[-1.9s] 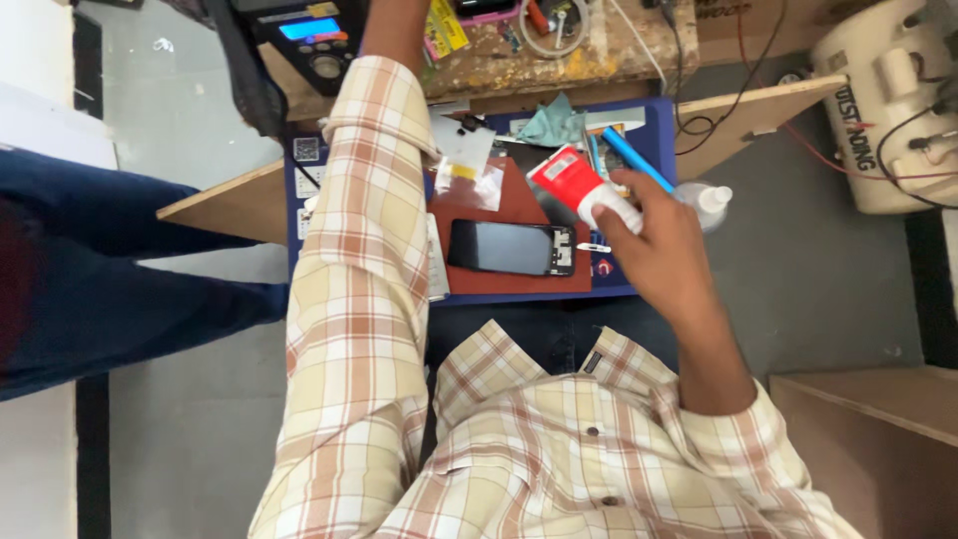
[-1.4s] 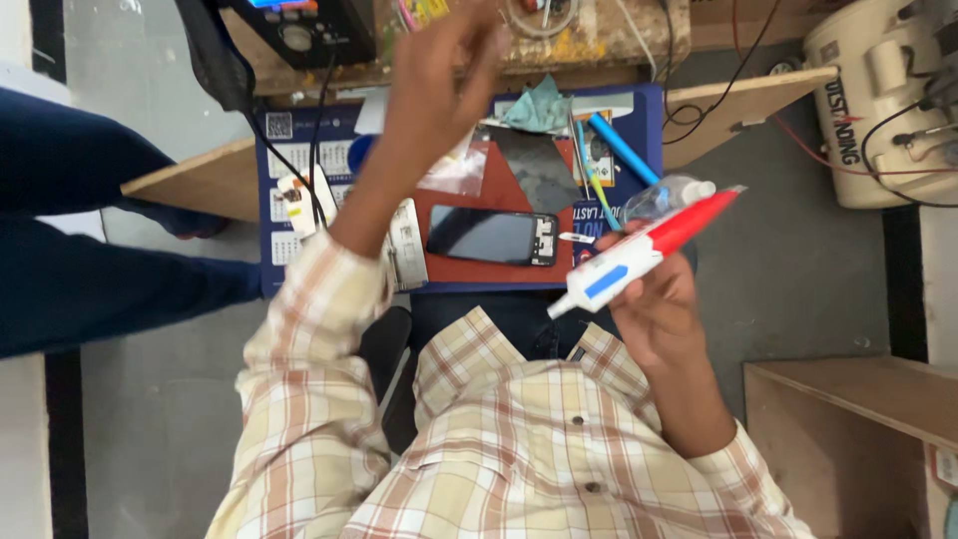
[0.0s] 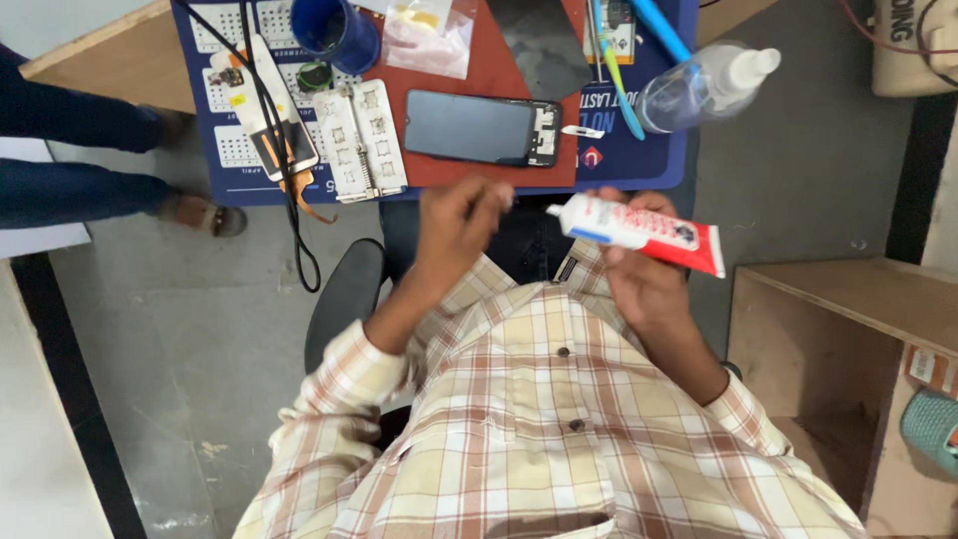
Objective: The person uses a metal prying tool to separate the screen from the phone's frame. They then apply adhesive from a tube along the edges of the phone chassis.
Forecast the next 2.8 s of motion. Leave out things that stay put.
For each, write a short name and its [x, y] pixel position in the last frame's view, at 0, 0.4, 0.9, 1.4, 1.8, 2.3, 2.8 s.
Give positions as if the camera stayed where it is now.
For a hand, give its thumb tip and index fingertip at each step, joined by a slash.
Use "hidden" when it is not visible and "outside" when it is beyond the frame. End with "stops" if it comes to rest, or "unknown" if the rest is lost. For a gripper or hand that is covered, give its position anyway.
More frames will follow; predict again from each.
red and white adhesive tube: [641, 234] [653, 181] [646, 130] stops
phone chassis with blue frame: [482, 130] [482, 130] [515, 136] [511, 128] stops
black phone screen panel: [469, 127] [469, 127] [507, 143] [506, 135] stops
small white tube cap: [506, 195] [493, 62] [504, 79] [504, 79] [504, 79] [504, 79] hidden
left hand: [502, 187]/[506, 194] [514, 69]/[494, 33] [515, 198]/[513, 116] [519, 184]/[516, 113] stops
right hand: [613, 253]/[635, 204] [623, 190]/[641, 163] [604, 122]/[648, 100] [604, 123]/[644, 107] stops

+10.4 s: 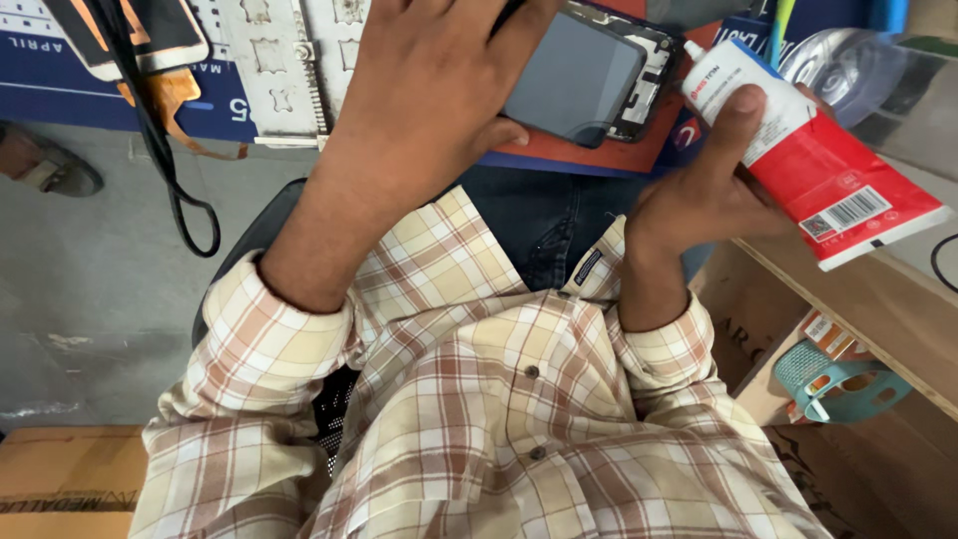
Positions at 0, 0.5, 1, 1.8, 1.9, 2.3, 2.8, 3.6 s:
right hand: [753, 98]/[805, 99] [758, 101]/[810, 115] [757, 108]/[803, 115] [744, 105]/[786, 101] [744, 105]/[788, 103] [743, 106]/[774, 99] [747, 107]/[782, 99] [743, 114]/[780, 117]

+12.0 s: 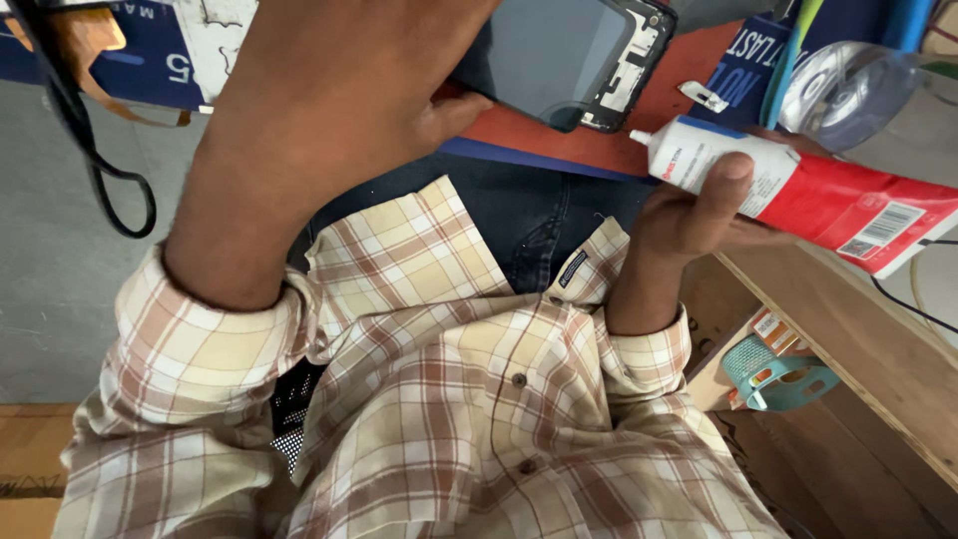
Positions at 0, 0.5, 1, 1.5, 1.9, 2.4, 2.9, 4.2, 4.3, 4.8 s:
red and white adhesive tube: [793, 190] [789, 190] [799, 196] [809, 169] [795, 167] [787, 168] [792, 165] stops
phone chassis with blue frame: hidden hidden [541, 10] [568, 27] [570, 27] [570, 24] [569, 22] [565, 24] [564, 27] [578, 26]
black phone screen panel: hidden hidden [517, 22] [534, 51] [535, 50] [534, 46] [536, 48] [542, 54] [542, 56] [551, 54]
right hand: [734, 166]/[788, 148] [730, 163]/[780, 145] [760, 165]/[801, 140] [776, 129]/[800, 115] [754, 133]/[794, 122] [748, 128]/[800, 122] [754, 122]/[794, 112] [748, 110]/[792, 104] stops

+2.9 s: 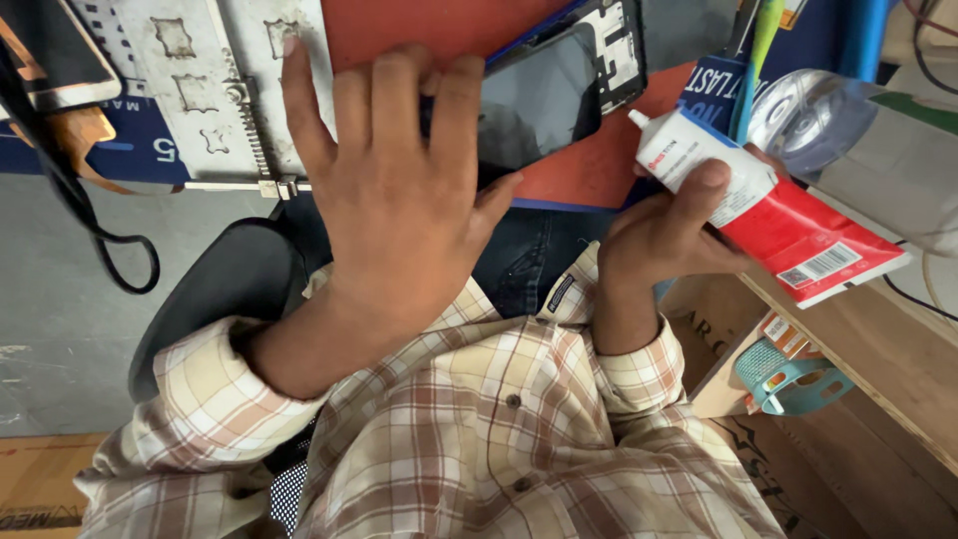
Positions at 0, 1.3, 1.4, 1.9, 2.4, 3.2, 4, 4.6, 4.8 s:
red and white adhesive tube: [760, 202] [753, 194] [758, 193] [756, 200] [753, 198] [753, 206] [750, 205] [776, 185] [740, 187]
phone chassis with blue frame: [524, 90] [520, 93] [518, 96] [530, 95] [527, 98] [520, 108] [525, 108] [501, 131] [487, 138]
black phone screen panel: [495, 114] [500, 120] [500, 122] [508, 121] [505, 124] [493, 136] [496, 131] [476, 151] [464, 161]
left hand: [502, 189]/[459, 77] [493, 177]/[466, 96] [494, 179]/[465, 98] [482, 174]/[466, 95] [474, 167]/[463, 97] [511, 191]/[455, 79] [513, 194]/[457, 77] [432, 214]/[396, 100] [414, 204]/[396, 129]
right hand: [717, 164]/[760, 149] [710, 153]/[757, 142] [713, 156]/[756, 140] [710, 161]/[751, 141] [711, 159]/[756, 144] [709, 176]/[748, 156] [705, 169]/[754, 161] [728, 187]/[761, 113] [686, 188]/[756, 130]

